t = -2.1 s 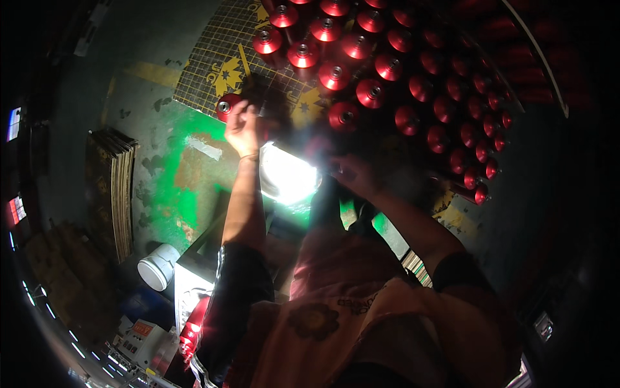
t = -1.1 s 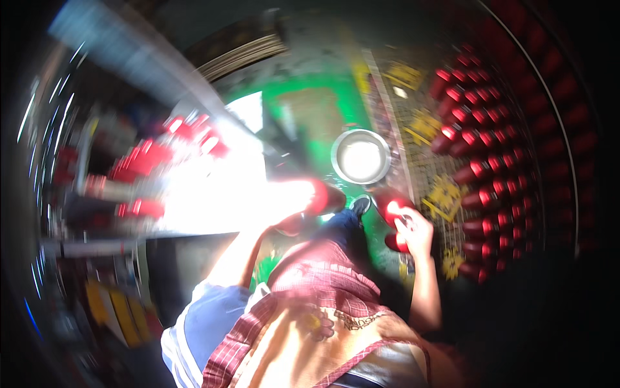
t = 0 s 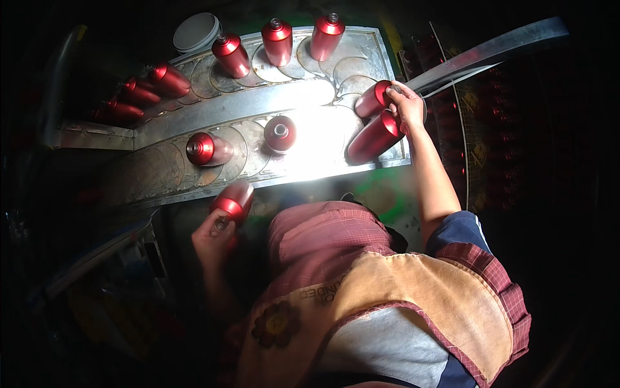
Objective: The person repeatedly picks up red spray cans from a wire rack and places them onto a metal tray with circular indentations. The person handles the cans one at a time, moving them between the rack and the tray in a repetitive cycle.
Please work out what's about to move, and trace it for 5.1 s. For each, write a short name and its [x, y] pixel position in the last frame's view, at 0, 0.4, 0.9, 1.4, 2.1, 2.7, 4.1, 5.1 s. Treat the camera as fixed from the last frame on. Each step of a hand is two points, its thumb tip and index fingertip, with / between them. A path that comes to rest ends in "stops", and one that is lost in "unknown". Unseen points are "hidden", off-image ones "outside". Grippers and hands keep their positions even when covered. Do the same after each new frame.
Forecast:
red spray can: [232, 202] [273, 136] [352, 108] [352, 108] [352, 108] hidden hidden hidden
red spray can: [229, 241] [272, 182] [266, 157] [308, 32] [487, 103] hidden hidden hidden
red spray can: [374, 99] [382, 69] [355, 34] [355, 34] [355, 34] hidden hidden hidden
red spray can: [376, 138] [362, 108] [393, 53] [393, 53] [393, 53] hidden hidden hidden
red spray can: hidden hidden hidden hidden hidden hidden [431, 85] [439, 68]
red spray can: hidden hidden hidden hidden hidden hidden [480, 127] [488, 111]
left hand: [234, 223]/[229, 213] [278, 144]/[276, 135] [237, 94]/[240, 75] outside [486, 103]/[476, 113] [504, 143]/[504, 141] [460, 91]/[456, 93] [462, 54]/[458, 53]
right hand: [388, 88]/[392, 80] [367, 75]/[372, 63] [445, 126]/[452, 117] [470, 184]/[474, 178] [470, 170]/[473, 165] [494, 183]/[499, 184] [486, 124]/[480, 116] [492, 111]/[492, 106]

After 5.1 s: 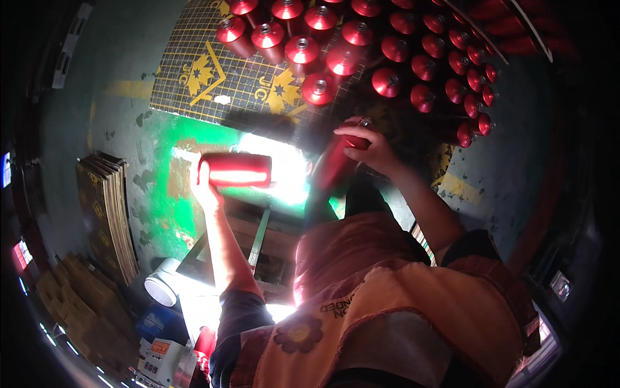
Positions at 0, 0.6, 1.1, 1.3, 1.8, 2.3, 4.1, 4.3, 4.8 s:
red spray can: [235, 170] [252, 105] stops
red spray can: [339, 158] [359, 136] stops
red spray can: [387, 81] [387, 81] [410, 91] [417, 103] [285, 218] [233, 215] [319, 133] stops
red spray can: [422, 98] [422, 98] [458, 127] [465, 136] [373, 212] [291, 219] hidden hidden [432, 147]
red spray can: hidden hidden hidden hidden [319, 90] [319, 90] [317, 87] [316, 79] [267, 135]
red spray can: hidden hidden hidden hidden [387, 83] [387, 83] [385, 76] [383, 73] [431, 94]
left hand: [206, 164]/[205, 154] [282, 107]/[284, 91] [424, 108]/[435, 95] [428, 120]/[438, 108] [268, 193]/[276, 186] [235, 195]/[246, 188] [327, 109]/[332, 89] [328, 98]/[338, 82] [233, 144]/[220, 119]
right hand: [344, 155]/[336, 136] [394, 145]/[398, 129] [448, 134]/[454, 122] [457, 143]/[463, 131] [383, 186]/[370, 179] [282, 183]/[270, 188] [378, 103]/[372, 81] [372, 90]/[368, 72] [452, 102]/[457, 70]

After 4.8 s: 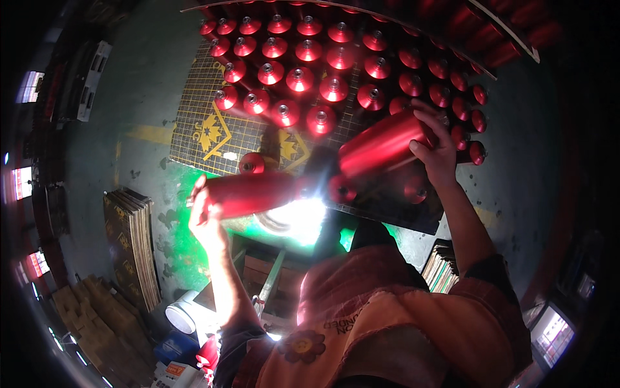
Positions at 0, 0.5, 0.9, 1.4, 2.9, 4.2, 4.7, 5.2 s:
red spray can: [250, 194] [247, 253] [237, 258] [238, 246] [383, 208] stops
red spray can: [386, 144] [282, 259] [271, 265] [410, 232] [449, 191] stops
red spray can: hidden hidden hidden [321, 127] [282, 103] [240, 259] [206, 229] [210, 154]
red spray can: hidden hidden hidden hidden [316, 111] [264, 255] [292, 160] [307, 130]
left hand: [221, 204]/[212, 185] [250, 234]/[253, 229] [234, 240]/[243, 231] [222, 208]/[237, 191] [296, 122]/[302, 105] [244, 236]/[253, 232] [180, 220]/[184, 211] [225, 153]/[216, 143]
right hand: [406, 148]/[408, 115] [282, 235]/[268, 230] [265, 237]/[255, 239] [434, 226]/[427, 200] [310, 132]/[300, 120] [256, 236]/[245, 234] [305, 136]/[290, 118] [304, 148]/[292, 139]

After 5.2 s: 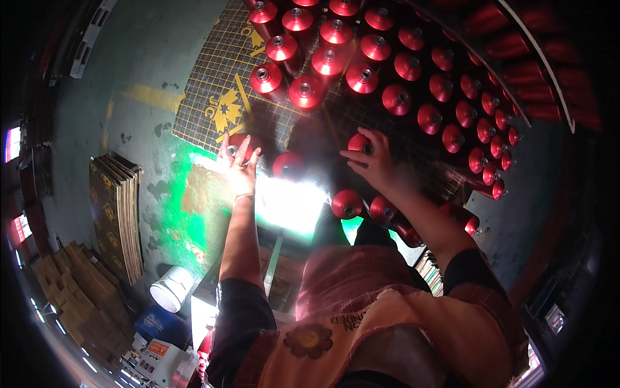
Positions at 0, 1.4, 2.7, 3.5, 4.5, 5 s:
red spray can: [440, 214] [440, 214] [440, 214] [440, 214] [443, 225] [429, 276]
red spray can: [409, 233] [409, 233] [409, 233] [409, 233] [419, 250] [396, 303]
red spray can: [238, 149] [258, 163] stops
red spray can: [361, 146] [373, 171] stops
red spray can: [306, 93] [254, 286] [308, 306] [374, 227] hidden hidden
red spray can: [362, 79] [319, 241] [399, 279] [442, 233] [436, 236] [424, 271]
left hand: [256, 150]/[248, 138] [225, 268]/[233, 252] [279, 288]/[287, 281] [385, 232]/[388, 226] [426, 267]/[431, 254] [393, 317]/[398, 309]
right hand: [352, 164]/[344, 154] [319, 203]/[298, 207] [431, 268]/[417, 261] [431, 246]/[438, 240] [438, 223]/[444, 212] [428, 275]/[432, 272]

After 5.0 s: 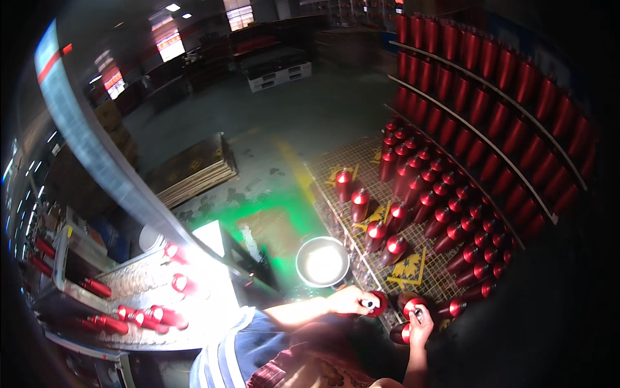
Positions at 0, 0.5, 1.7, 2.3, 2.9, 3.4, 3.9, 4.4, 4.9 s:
red spray can: [412, 307] [283, 381] [96, 297] [81, 294] [81, 318] [140, 328] [165, 307] stops
red spray can: [374, 304] [235, 370] [108, 287] [89, 278] hidden hidden hidden hidden hidden
red spray can: hidden hidden [99, 273] [79, 275] hidden hidden hidden hidden hidden
red spray can: [401, 334] outside [99, 316] [90, 313] [122, 330] [157, 343] [178, 320] [187, 238] [179, 251]
left hand: [366, 313]/[375, 306] [224, 375]/[229, 367] [93, 266]/[93, 264] [85, 262]/[83, 258] [93, 340]/[91, 315] [152, 336]/[136, 318] [167, 321]/[151, 307] [161, 318]/[154, 308] [178, 321]/[174, 309]
right hand: [409, 314]/[414, 308] outside/[288, 378] [85, 308]/[88, 299] [81, 308]/[79, 297] [82, 324]/[79, 316] [146, 333]/[142, 326] [175, 292]/[174, 284] [180, 210]/[180, 207] [177, 233]/[176, 225]

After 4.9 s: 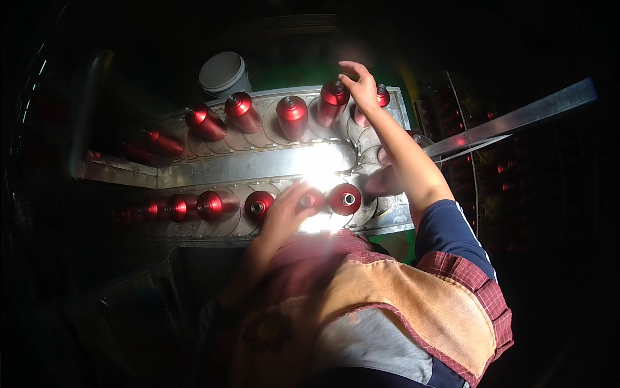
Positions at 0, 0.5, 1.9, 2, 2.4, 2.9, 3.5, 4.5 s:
red spray can: hidden hidden hidden hidden [549, 226] [539, 231] [549, 203] [450, 112]
red spray can: hidden hidden hidden hidden [540, 259] [534, 267] [551, 268] [506, 147]
left hand: [310, 209]/[310, 190] [311, 198]/[311, 180] [494, 225]/[491, 227] [512, 216]/[509, 218] [538, 223]/[546, 224] [531, 239]/[537, 239] [546, 185]/[544, 173] [446, 125]/[452, 133]
right hand: [341, 77]/[342, 65] [360, 186]/[357, 178] [503, 270]/[505, 266] [514, 264]/[515, 260] [529, 265]/[537, 264] [525, 263]/[533, 260] [550, 283]/[554, 280] [504, 151]/[503, 140]

